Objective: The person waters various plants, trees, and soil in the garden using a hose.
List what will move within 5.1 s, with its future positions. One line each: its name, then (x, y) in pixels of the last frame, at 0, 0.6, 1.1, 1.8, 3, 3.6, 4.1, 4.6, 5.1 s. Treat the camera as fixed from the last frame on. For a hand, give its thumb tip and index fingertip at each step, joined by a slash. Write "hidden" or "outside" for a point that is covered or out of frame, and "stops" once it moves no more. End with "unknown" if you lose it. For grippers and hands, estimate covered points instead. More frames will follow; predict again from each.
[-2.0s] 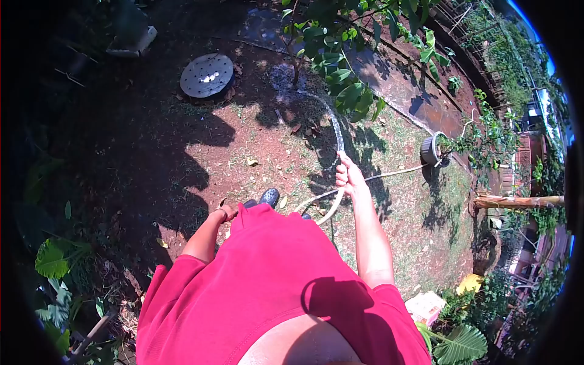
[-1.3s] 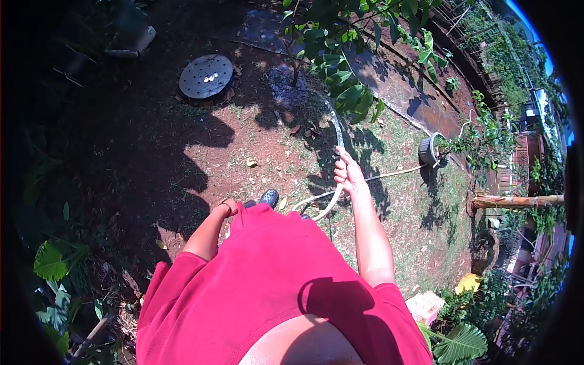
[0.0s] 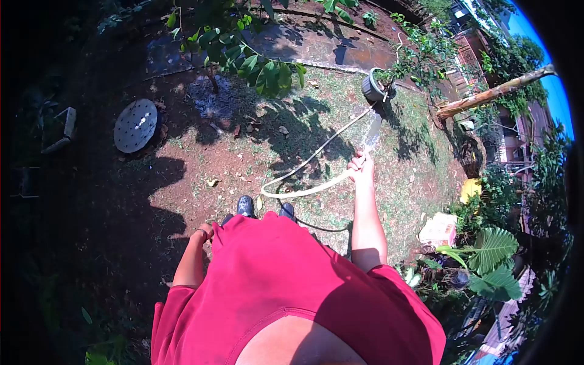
pale yellow garden hose: (306, 192) (317, 204) (317, 208) (318, 208) (319, 212) (371, 212) (414, 218) (434, 227) (448, 202)
left hand: (218, 227)/(213, 232) (217, 228)/(211, 231) (219, 229)/(213, 230) (216, 230)/(213, 231) (218, 226)/(213, 228) (360, 221)/(359, 201) (381, 220)/(374, 215) (416, 226)/(407, 223) (437, 199)/(431, 199)
right hand: (367, 150)/(361, 154) (375, 161)/(370, 165) (376, 165)/(371, 170) (377, 168)/(373, 173) (382, 186)/(378, 192) (417, 195)/(415, 195) (458, 202)/(457, 203) (464, 214)/(465, 212) (473, 190)/(473, 186)

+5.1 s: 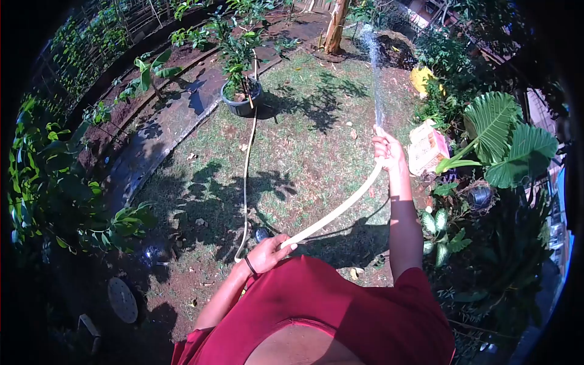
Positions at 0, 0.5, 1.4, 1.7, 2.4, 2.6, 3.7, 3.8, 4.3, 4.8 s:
pale yellow garden hose: (333, 215) (326, 142) (368, 74) (369, 64) (362, 40) (362, 38) (359, 25) (357, 24) (354, 23) (360, 26)
left hand: (294, 246)/(289, 248) (297, 160)/(293, 168) (358, 80)/(355, 85) (360, 67)/(358, 73) (355, 39)/(354, 44) (357, 36)/(356, 41) (356, 21)/(354, 25) (353, 20)/(351, 24) (350, 19)/(348, 23) (358, 25)/(355, 28)
right hand: (382, 130)/(375, 126) (361, 88)/(360, 89) (377, 51)/(377, 53) (376, 45)/(376, 46) (368, 28)/(367, 29) (367, 28)/(367, 29) (363, 21)/(364, 21) (361, 19)/(362, 20) (360, 20)/(358, 19) (363, 25)/(362, 26)

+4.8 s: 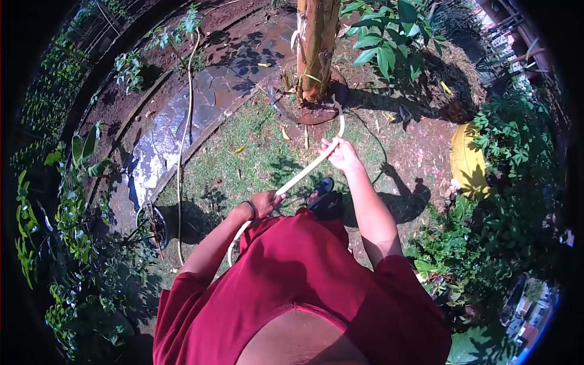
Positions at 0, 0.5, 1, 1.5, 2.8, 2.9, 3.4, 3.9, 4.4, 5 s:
pale yellow garden hose: (308, 169) (329, 142) (326, 134) (326, 133) (331, 141) (333, 142) (332, 144) (333, 147) (333, 141) (332, 138)
left hand: (284, 196)/(276, 201) (322, 158)/(316, 167) (323, 142)/(317, 150) (323, 137)/(317, 146) (325, 147)/(322, 149) (326, 149)/(324, 150) (324, 157)/(322, 158) (326, 158)/(324, 158) (324, 158)/(321, 157) (322, 156)/(318, 155)
right hand: (337, 136)/(333, 140) (339, 120)/(334, 123) (337, 115)/(330, 119) (337, 116)/(331, 118) (336, 128)/(332, 132) (337, 127)/(333, 132) (335, 124)/(331, 132) (333, 135)/(340, 139) (336, 143)/(331, 150) (338, 154)/(339, 158)

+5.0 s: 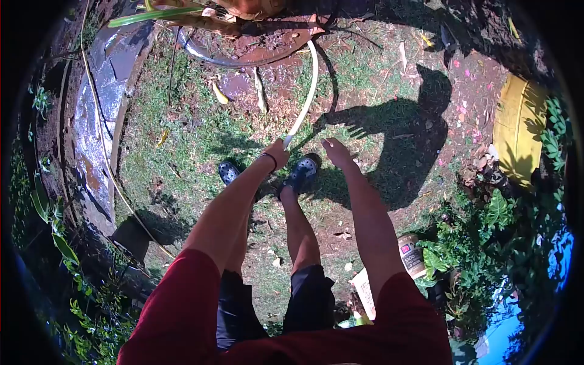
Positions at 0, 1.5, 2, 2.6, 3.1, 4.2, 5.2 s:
right hand: (322, 141)/(327, 141) (310, 142)/(315, 141) (310, 137)/(315, 138) (309, 141)/(315, 139) stops

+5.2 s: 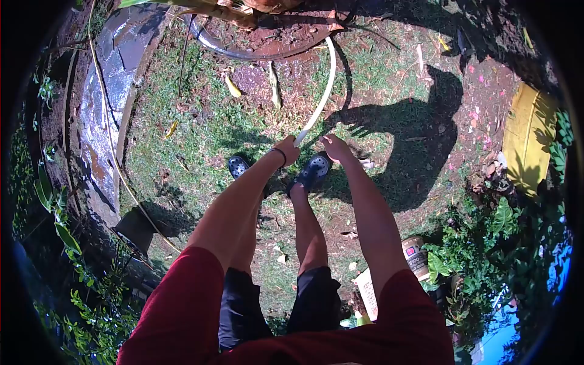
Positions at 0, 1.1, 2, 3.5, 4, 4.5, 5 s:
pale yellow garden hose: (322, 104) (324, 104) (334, 158) outside outside outside hidden
left hand: (299, 150)/(293, 142) (300, 149)/(294, 142) (287, 213)/(280, 210) outside outside outside unknown
right hand: (320, 138)/(326, 137) (320, 136)/(324, 137) (372, 108)/(361, 105) unknown

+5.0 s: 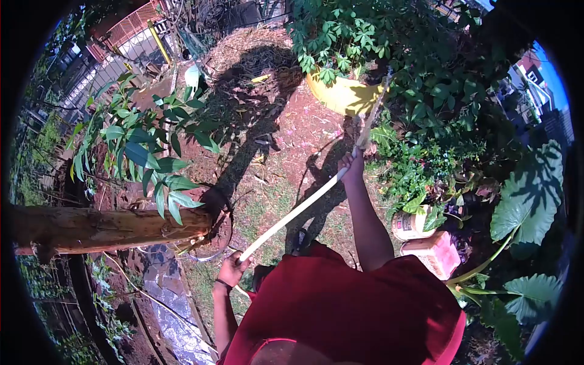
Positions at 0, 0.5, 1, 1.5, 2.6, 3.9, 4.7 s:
pale yellow garden hose: (297, 211) (306, 167) (288, 118) (298, 104) (307, 105) (306, 110) (307, 111)
left hand: (250, 261)/(249, 261) (260, 212)/(259, 214) (240, 139)/(242, 147) (251, 117)/(252, 123) (259, 113)/(261, 122) (257, 121)/(259, 129) (259, 121)/(259, 127)
right hand: (358, 147)/(353, 155) (362, 115)/(360, 121) (349, 79)/(347, 82) (353, 77)/(353, 80) (358, 80)/(357, 82) stops

